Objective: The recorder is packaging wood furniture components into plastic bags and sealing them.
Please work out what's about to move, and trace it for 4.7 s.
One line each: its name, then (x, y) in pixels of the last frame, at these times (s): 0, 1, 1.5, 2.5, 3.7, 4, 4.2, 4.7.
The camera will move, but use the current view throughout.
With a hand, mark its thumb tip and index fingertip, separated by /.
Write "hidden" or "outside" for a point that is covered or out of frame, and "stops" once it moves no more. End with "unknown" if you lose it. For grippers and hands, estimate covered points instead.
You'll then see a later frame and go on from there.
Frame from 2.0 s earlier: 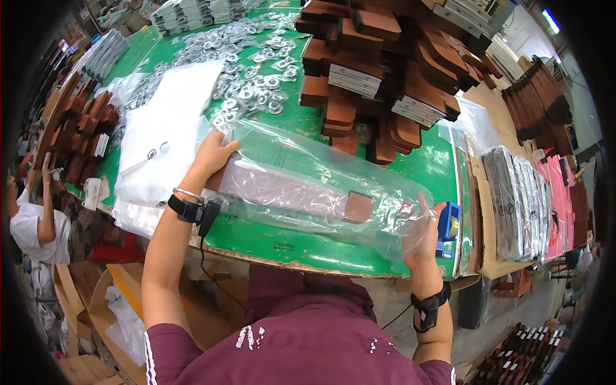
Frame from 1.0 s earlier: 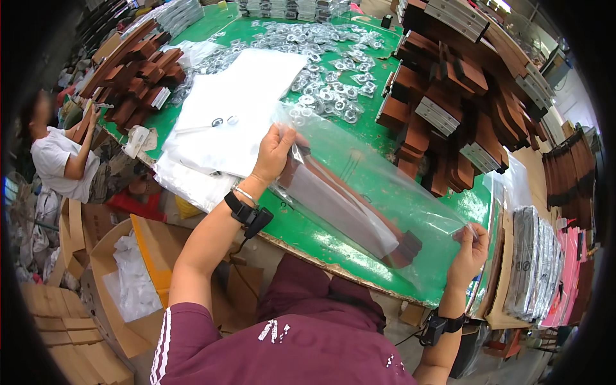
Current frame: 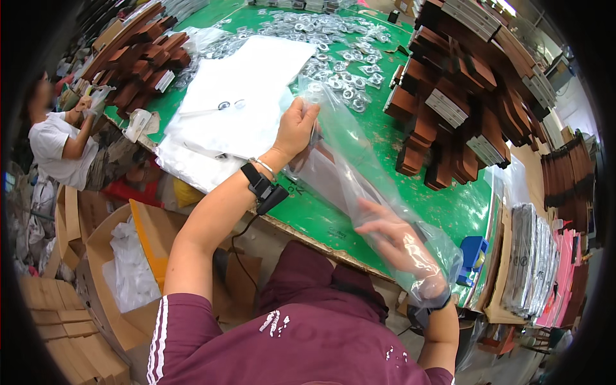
clear plastic bag: (364, 188) (348, 192) (342, 196) (340, 196) (362, 180) (364, 188) (368, 192) (367, 201)
bundle of brown wooden boards in white wrap: (339, 188) (327, 197) (329, 204) (327, 203) (343, 196) (342, 204) (347, 203) (346, 212)
left hand: (318, 106)/(310, 116) (317, 118)/(317, 124) (317, 116)/(323, 120) (326, 129)/(327, 130) (320, 124)/(327, 131) (321, 123)/(319, 135) (321, 120)/(309, 134) (315, 141)/(305, 143)
right hand: (368, 240)/(362, 228) (319, 193)/(305, 178) (310, 180)/(306, 168) (307, 188)/(298, 177) (361, 144)/(366, 140) (360, 181)/(360, 163) (399, 224)/(398, 208) (423, 250)/(438, 235)

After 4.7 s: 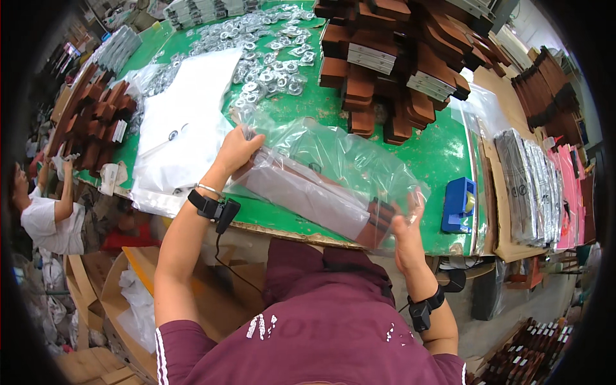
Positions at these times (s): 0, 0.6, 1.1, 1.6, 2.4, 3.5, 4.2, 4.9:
clear plastic bag: (327, 179) (351, 159) (361, 66) (348, 69) (354, 114) (373, 131) (364, 133) (358, 138)
bundle of brown wooden boards in white wrap: (310, 195) (328, 190) (362, 119) (334, 173) (347, 214) (353, 187) (342, 197) (345, 210)
left hand: (262, 137)/(254, 142) (242, 136)/(243, 137) (248, 170)/(311, 157) (232, 193)/(256, 168) (234, 201)/(292, 197) (265, 215)/(269, 188) (254, 209)/(266, 191) (254, 223)/(277, 215)
right hand: (399, 211)/(416, 190) (459, 167)/(445, 159) unknown

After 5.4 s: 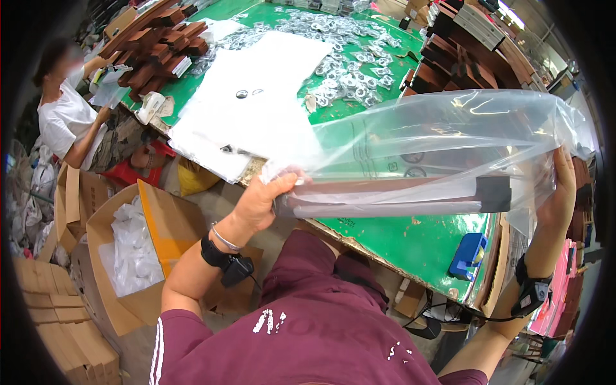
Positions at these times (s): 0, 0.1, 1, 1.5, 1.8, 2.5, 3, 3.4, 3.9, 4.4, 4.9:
clear plastic bag: (424, 154) (417, 157) (379, 202) (372, 198) (366, 190) (352, 187) (358, 180) (359, 176) (367, 174) (365, 174) (368, 168)
bundle of brown wooden boards in white wrap: (397, 196) (392, 193) (342, 208) (345, 210) (344, 210) (344, 208) (343, 204) (341, 197) (348, 197) (345, 196) (351, 190)
left hand: (290, 177)/(300, 173) (287, 161)/(296, 161) (316, 152)/(302, 156) (311, 140)/(300, 151) (311, 123)/(309, 146) (313, 121)/(314, 142) (319, 149)/(308, 159) (318, 150)/(315, 149) (330, 141)/(332, 141) (332, 135)/(326, 142) (340, 137)/(333, 112)
right hand: (558, 147)/(550, 134) (553, 166)/(546, 153) (459, 223)/(455, 221) (453, 223)/(451, 223) (436, 238)/(440, 232) (371, 199)/(372, 198) (360, 174)/(349, 172) (356, 152)/(332, 167) (348, 156)/(334, 161) (345, 167)/(340, 158) (347, 166)/(342, 154)

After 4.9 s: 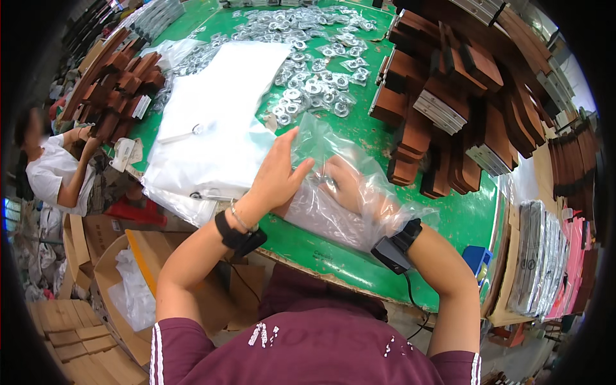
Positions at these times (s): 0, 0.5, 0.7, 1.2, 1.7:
clear plastic bag: (346, 188) (345, 188) (345, 187) (356, 198) (375, 204)
bundle of brown wooden boards in white wrap: (332, 212) (332, 216) (333, 217) (351, 221) (351, 221)
left hand: (307, 161)/(295, 132) (325, 239)/(329, 184) (323, 238)/(326, 185) (319, 232)/(324, 186) (315, 228)/(324, 181)
right hand: (323, 188)/(316, 175) (327, 183)/(317, 170) (329, 179)/(322, 170) (361, 207)/(348, 186) (442, 267)/(447, 243)

